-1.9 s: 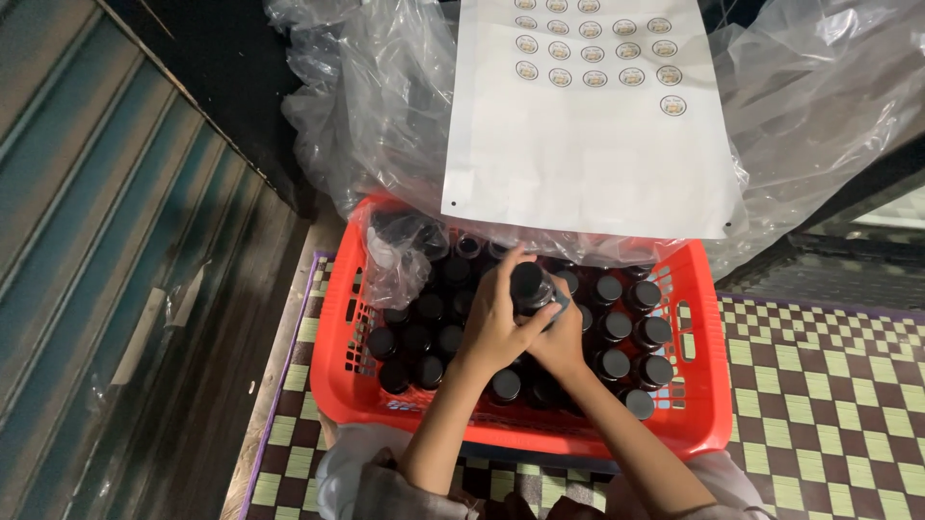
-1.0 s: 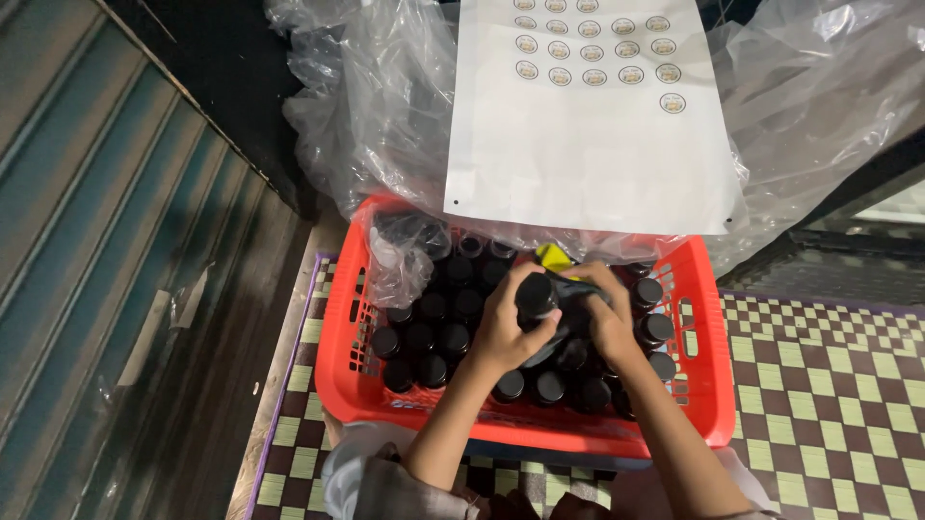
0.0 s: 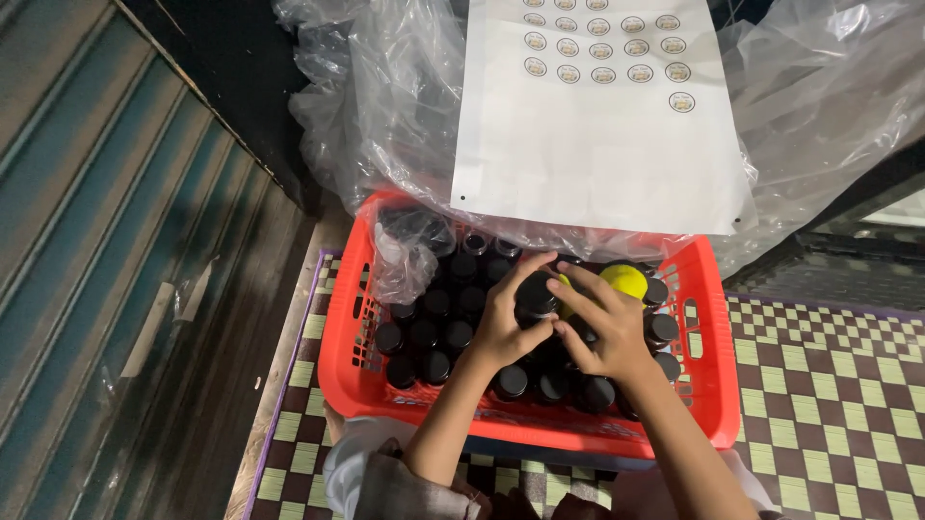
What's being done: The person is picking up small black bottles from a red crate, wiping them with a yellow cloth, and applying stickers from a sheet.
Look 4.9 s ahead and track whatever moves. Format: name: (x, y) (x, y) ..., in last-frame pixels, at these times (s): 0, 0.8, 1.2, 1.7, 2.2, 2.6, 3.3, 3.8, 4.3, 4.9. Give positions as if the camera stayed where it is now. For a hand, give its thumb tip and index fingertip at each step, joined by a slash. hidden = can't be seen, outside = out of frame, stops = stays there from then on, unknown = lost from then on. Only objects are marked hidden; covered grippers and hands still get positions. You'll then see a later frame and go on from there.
yellow and dark grey cloth: (610, 293) (622, 287) (625, 284) (623, 289) (620, 294) (619, 294) (614, 298) (609, 300) (590, 306) (576, 327)
left hand: (557, 320)/(559, 258) (553, 309)/(553, 260) (557, 309)/(556, 262) (542, 312)/(557, 253) (539, 282)/(557, 268) (535, 278)/(555, 261) (535, 278)/(558, 256) (534, 276)/(555, 268) (525, 277)/(552, 271) (508, 285)/(537, 261)
right hand: (558, 323)/(543, 284) (559, 301)/(550, 288) (561, 298)/(549, 290) (550, 317)/(547, 284) (533, 323)/(543, 285) (533, 320)/(543, 281) (533, 320)/(544, 285) (529, 320)/(543, 285) (544, 319)/(560, 264) (531, 317)/(542, 270)

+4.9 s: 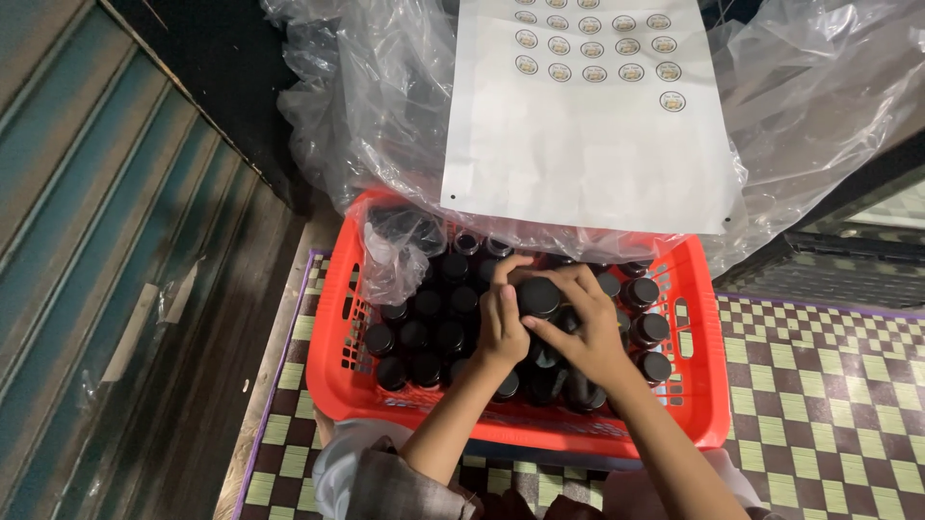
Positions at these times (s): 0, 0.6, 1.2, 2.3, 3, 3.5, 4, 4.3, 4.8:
dark bottle with black cap: (538, 308) (538, 305) (539, 308) (522, 324) (521, 323) (542, 315) (571, 296) (570, 299) (563, 311)
yellow and dark grey cloth: (569, 329) (567, 338) (569, 341) (618, 296) (549, 297) (573, 289) (613, 282) (617, 282) (610, 279)
left hand: (501, 287)/(530, 262) (500, 290)/(521, 262) (501, 292)/(516, 264) (475, 248)/(508, 247) (474, 237)/(518, 241) (506, 262)/(503, 244) (552, 293)/(553, 261) (561, 285)/(567, 264) (556, 279)/(563, 279)
right hand: (524, 319)/(535, 272) (524, 315)/(544, 273) (526, 320)/(550, 283) (687, 278)/(697, 243) (506, 342)/(535, 268) (522, 328)/(556, 276) (540, 301)/(595, 257) (588, 294)/(609, 256) (582, 276)/(586, 280)

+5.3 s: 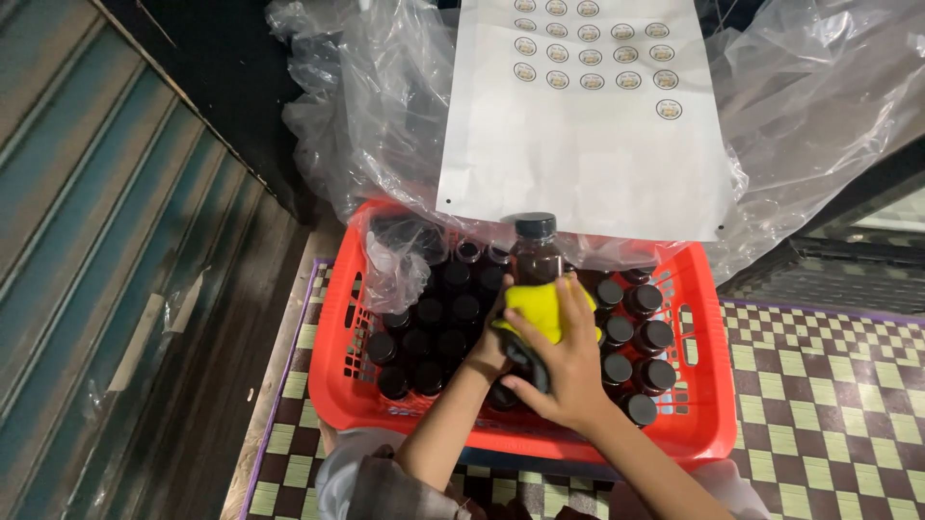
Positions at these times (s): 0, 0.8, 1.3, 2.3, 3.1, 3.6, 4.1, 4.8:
dark bottle with black cap: (536, 289) (557, 323) (525, 291) (558, 318) (540, 288) (567, 326) (545, 311) (547, 294)
yellow and dark grey cloth: (538, 324) (600, 313) (545, 332) (596, 312) (543, 330) (604, 304) (580, 329) (555, 309)
left hand: (508, 278)/(558, 276) (563, 339)/(574, 293) (527, 307)/(508, 258) (578, 346)/(567, 292) (523, 288)/(539, 259) (591, 353)/(586, 280) (551, 314)/(526, 253) (519, 285)/(545, 274)
right hand: (504, 378)/(508, 314) (594, 327)/(603, 259) (526, 371)/(550, 301) (599, 305)/(589, 275) (519, 362)/(525, 311) (583, 325)/(637, 255) (570, 306)/(558, 300) (539, 336)/(577, 272)

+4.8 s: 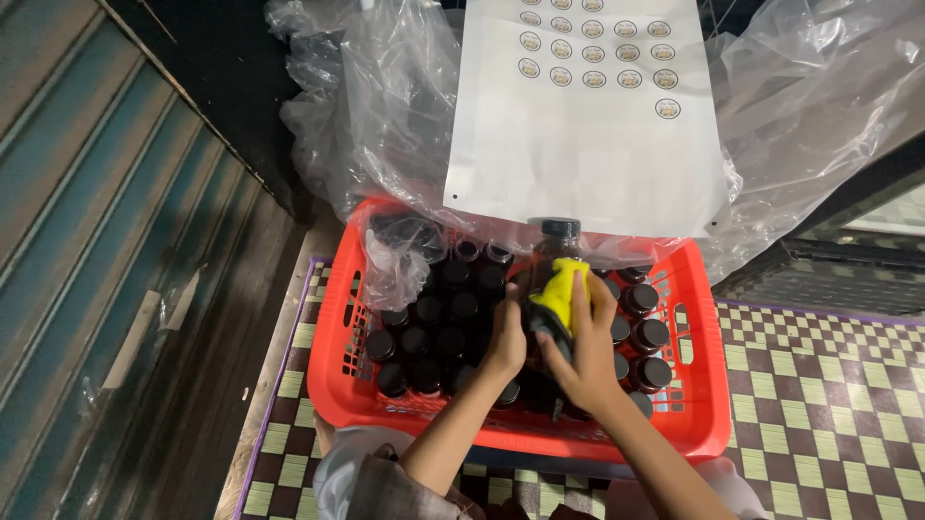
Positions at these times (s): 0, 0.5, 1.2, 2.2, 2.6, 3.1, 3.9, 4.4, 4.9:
dark bottle with black cap: (549, 292) (561, 307) (541, 286) (600, 356) (584, 336) (552, 314) (541, 297) (546, 300) (526, 282)
yellow and dark grey cloth: (558, 306) (596, 311) (552, 318) (646, 312) (627, 295) (580, 316) (573, 329) (552, 374) (565, 352)
left hand: (521, 282)/(546, 272) (547, 293)/(564, 286) (521, 284)/(537, 285) (620, 359)/(619, 327) (605, 336)/(579, 283) (556, 310)/(567, 286) (574, 331)/(510, 247) (573, 323)/(513, 250) (558, 303)/(514, 257)
right hand: (542, 333)/(580, 269) (607, 278)/(579, 273) (545, 347)/(566, 280) (637, 317)/(635, 280) (621, 282)/(633, 285) (561, 321)/(592, 263) (572, 302)/(560, 286) (560, 293)/(538, 304) (563, 304)/(551, 303)

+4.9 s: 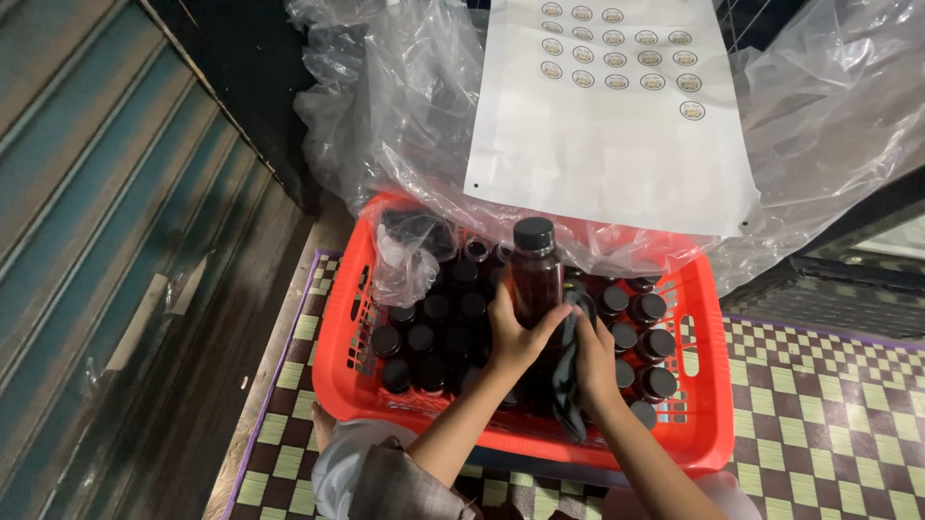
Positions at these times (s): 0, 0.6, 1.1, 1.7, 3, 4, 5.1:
dark bottle with black cap: (538, 286) (568, 309) (539, 287) (555, 298) (595, 331) (593, 323) (518, 294)
yellow and dark grey cloth: (572, 358) (590, 318) (553, 322) (579, 338) (635, 314) (633, 310) (544, 355)
left hand: (569, 309)/(526, 260) (557, 332)/(557, 270) (498, 306)/(529, 250) (574, 310)/(555, 263) (596, 362)/(594, 306) (600, 353)/(586, 294) (498, 283)/(532, 257)
right hand: (573, 310)/(559, 309) (563, 317)/(601, 274) (529, 354)/(533, 322) (572, 335)/(588, 294) (621, 293)/(628, 294) (626, 310)/(633, 304) (522, 381)/(549, 310)

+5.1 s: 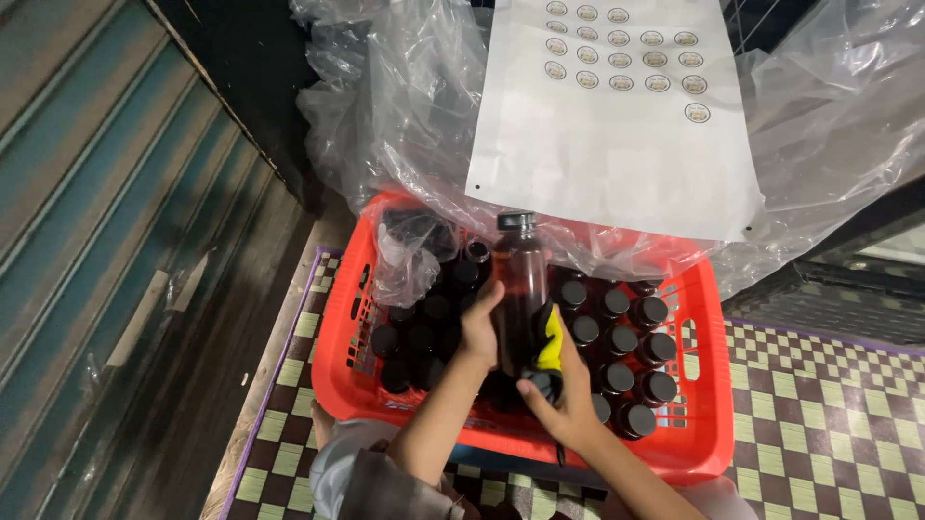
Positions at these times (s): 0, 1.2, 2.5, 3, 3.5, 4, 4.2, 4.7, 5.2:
dark bottle with black cap: (520, 295) (574, 329) (554, 310) (537, 296) (533, 296) (571, 312) (573, 320) (574, 342) (563, 336)
yellow and dark grey cloth: (546, 357) (618, 319) (575, 356) (558, 406) (562, 372) (591, 334) (600, 328) (603, 339) (584, 360)
left hand: (501, 283)/(536, 258) (590, 338)/(589, 300) (547, 299)/(548, 273) (545, 303)/(538, 275) (550, 293)/(537, 270) (574, 313)/(569, 289) (571, 313)/(574, 294) (587, 327)/(551, 268) (565, 298)/(565, 267)
right hand: (524, 382)/(552, 312) (610, 291)/(607, 315) (580, 302)/(554, 295) (560, 315)/(535, 322) (570, 312)/(560, 333) (584, 322)/(587, 297) (586, 315)/(592, 286) (612, 283)/(594, 304) (606, 287)/(557, 294)

